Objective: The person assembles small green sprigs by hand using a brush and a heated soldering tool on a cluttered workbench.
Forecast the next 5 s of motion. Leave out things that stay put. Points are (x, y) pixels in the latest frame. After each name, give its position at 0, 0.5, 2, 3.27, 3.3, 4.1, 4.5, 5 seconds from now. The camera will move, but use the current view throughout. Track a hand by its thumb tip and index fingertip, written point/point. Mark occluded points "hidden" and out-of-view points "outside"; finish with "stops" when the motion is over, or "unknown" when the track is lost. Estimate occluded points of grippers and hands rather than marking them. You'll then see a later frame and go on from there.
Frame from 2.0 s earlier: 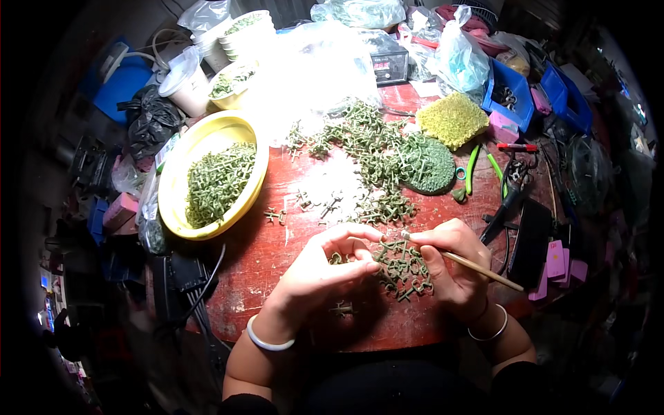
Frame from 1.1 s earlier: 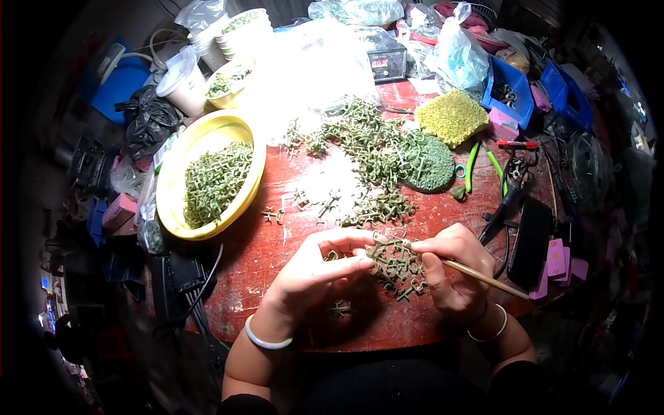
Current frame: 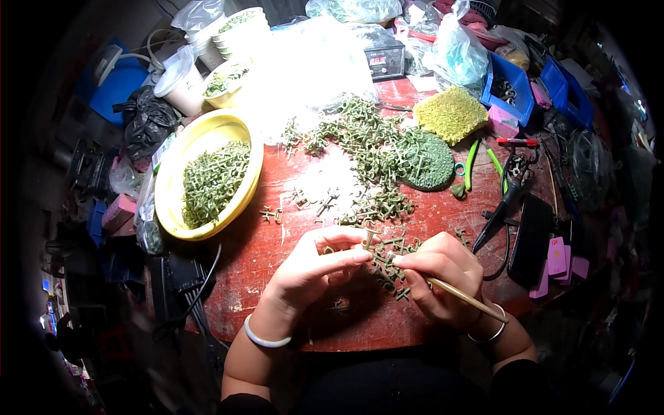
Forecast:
wooden-handled brush: (443, 285) (448, 284) (443, 281) (430, 288) (431, 288) (439, 288) (426, 293) (460, 260)
small green sprig: (369, 240) (369, 240) (367, 237) (367, 242) (367, 242) (365, 239) (365, 238) (335, 217)
left hand: (366, 256)/(373, 241) (369, 256)/(368, 228) (364, 249)/(363, 231) (365, 251)/(363, 232) (365, 251)/(363, 232) (364, 254)/(372, 233) (362, 254)/(369, 233) (327, 224)/(324, 221)
right hand: (406, 266)/(401, 259) (407, 269)/(408, 257) (406, 268)/(402, 255) (397, 275)/(393, 261) (396, 275)/(392, 262) (401, 275)/(398, 259) (393, 283)/(387, 266) (421, 252)/(416, 240)

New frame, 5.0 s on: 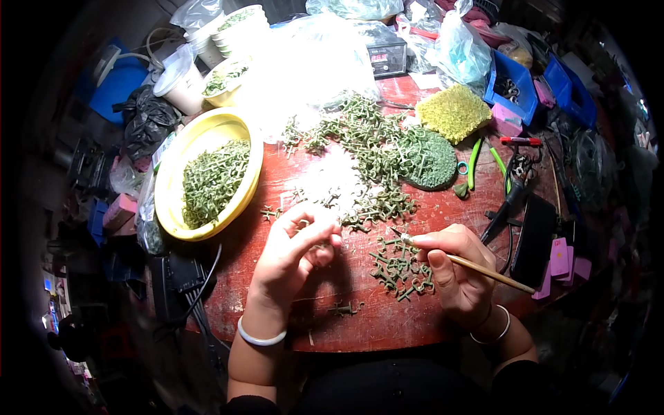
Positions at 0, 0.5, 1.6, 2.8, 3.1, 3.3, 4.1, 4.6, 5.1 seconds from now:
wooden-handled brush: (464, 262) (451, 268) (432, 264) (434, 259) (431, 262) (431, 266) (442, 264) (456, 261) (450, 268)
small green sprig: hidden hidden (387, 251) (387, 252) (389, 262) (391, 264) (378, 250) (386, 251) (388, 256)
small bunch of green sprigs: hidden hidden (350, 258) (351, 250) (352, 255) (351, 259) (338, 247) (343, 247) (346, 252)
left hand: (329, 224)/(326, 221) (321, 211)/(316, 203) (386, 270)/(381, 258) (378, 260)/(373, 247) (382, 267)/(379, 255) (386, 273)/(384, 263) (369, 256)/(362, 243) (373, 254)/(371, 239) (377, 258)/(379, 247)
right hand: (424, 254)/(419, 241) (414, 260)/(409, 246) (401, 254)/(401, 247) (397, 263)/(401, 250) (396, 268)/(404, 256) (399, 275)/(406, 266) (409, 260)/(407, 238) (412, 261)/(409, 246) (405, 266)/(402, 254)

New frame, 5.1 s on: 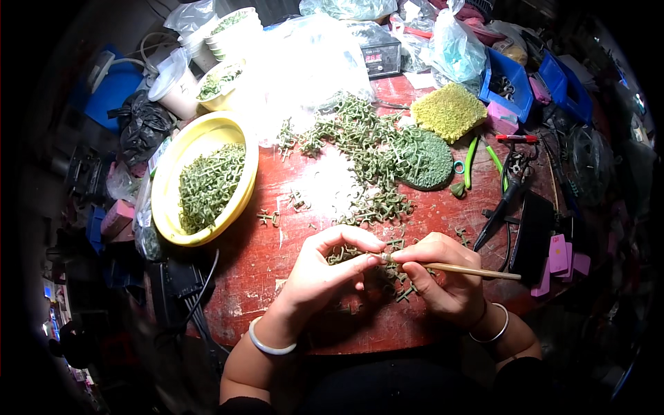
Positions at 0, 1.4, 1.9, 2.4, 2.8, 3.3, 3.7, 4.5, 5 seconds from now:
wooden-handled brush: (447, 268) (452, 254) (449, 256) (451, 257) (450, 257) (452, 257) (448, 278) (449, 269) (449, 271)

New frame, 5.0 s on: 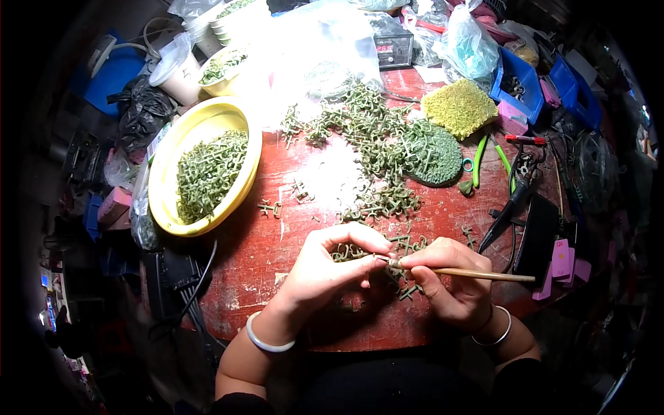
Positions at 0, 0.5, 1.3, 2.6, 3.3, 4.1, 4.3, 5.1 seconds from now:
wooden-handled brush: (456, 272) (456, 272) (452, 286) (462, 266) (462, 264) (458, 273) (462, 266) (441, 264)
small bunch of green sprigs: (349, 252) (349, 252) (348, 249) (349, 253) (348, 253) (349, 253) (349, 254) (353, 265)
left hand: (380, 265)/(383, 254) (383, 261)/(385, 252) (381, 258)/(385, 246) (381, 265)/(384, 252) (380, 265)/(385, 253) (380, 263)/(383, 252) (381, 265)/(384, 254) (393, 276)/(394, 257)
right hand: (411, 269)/(409, 259) (412, 270)/(408, 260) (413, 270)/(410, 257) (416, 271)/(411, 258) (416, 269)/(411, 255) (413, 271)/(408, 257) (416, 272)/(410, 260) (414, 251)/(410, 233)

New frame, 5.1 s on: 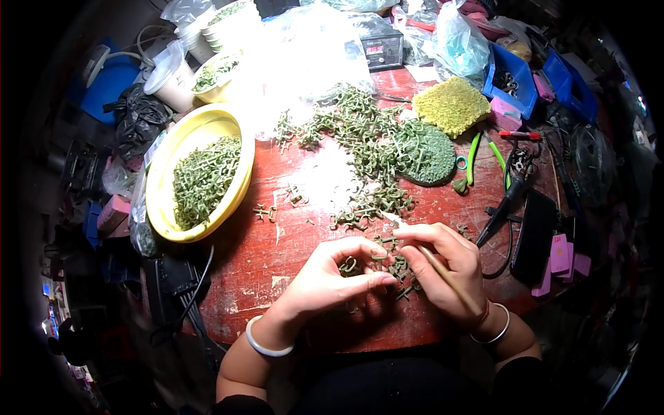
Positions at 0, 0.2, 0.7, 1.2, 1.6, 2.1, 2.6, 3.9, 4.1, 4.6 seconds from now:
wooden-handled brush: (436, 264) (427, 267) (434, 265) (465, 268) (462, 261) (452, 269) (454, 274) (462, 271) (457, 274) (456, 279)
small green sprig: (386, 267) (388, 268) (388, 256) (387, 254) stops
small bunch of green sprigs: (349, 267) (351, 270) (344, 261) (340, 259) (341, 261) (341, 264) (343, 266) (338, 262) stops
left hand: (388, 276)/(389, 258) (392, 284)/(394, 266) (383, 273)/(388, 258) (379, 264)/(381, 253) (381, 264)/(383, 251) (377, 260)/(377, 251) stops
right hand: (408, 251)/(403, 233) (401, 258)/(396, 238) (406, 256)/(402, 234) (425, 261)/(413, 255) (421, 253)/(414, 253) (415, 261)/(409, 257) (409, 266)/(409, 260) (415, 265)/(412, 257) (415, 267)/(412, 259) (415, 272)/(410, 263)

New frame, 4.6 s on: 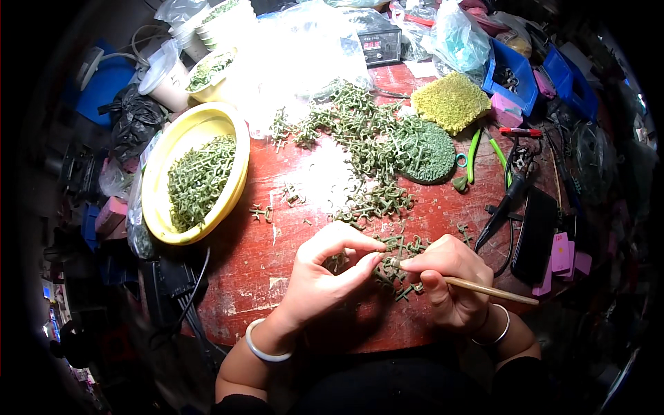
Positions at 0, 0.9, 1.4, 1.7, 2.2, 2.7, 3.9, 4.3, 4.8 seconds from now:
wooden-handled brush: (456, 281) (454, 284) (457, 281) (455, 279) (465, 271) (458, 273) (452, 289) (454, 291) (469, 259)
small green sprig: (390, 251) (388, 251) (389, 250) (388, 251) (389, 251) (387, 253) (374, 239) (372, 238) (340, 229)
small bunch of green sprigs: (335, 262) (335, 265) (337, 265) (336, 265) (341, 260) (342, 261) (332, 247) (330, 247) (318, 237)
left hand: (374, 259)/(377, 248) (372, 258)/(378, 246) (374, 257)/(377, 246) (374, 257)/(377, 246) (378, 260)/(378, 247) (378, 265)/(380, 249) (361, 249)/(368, 230) (359, 247)/(368, 229) (339, 239)/(349, 214)
right hand: (415, 274)/(410, 265) (413, 274)/(409, 266) (413, 272)/(410, 264) (413, 271)/(410, 264) (420, 266)/(417, 260) (416, 262)/(413, 256) (407, 277)/(405, 263) (411, 278)/(408, 263) (431, 247)/(423, 239)

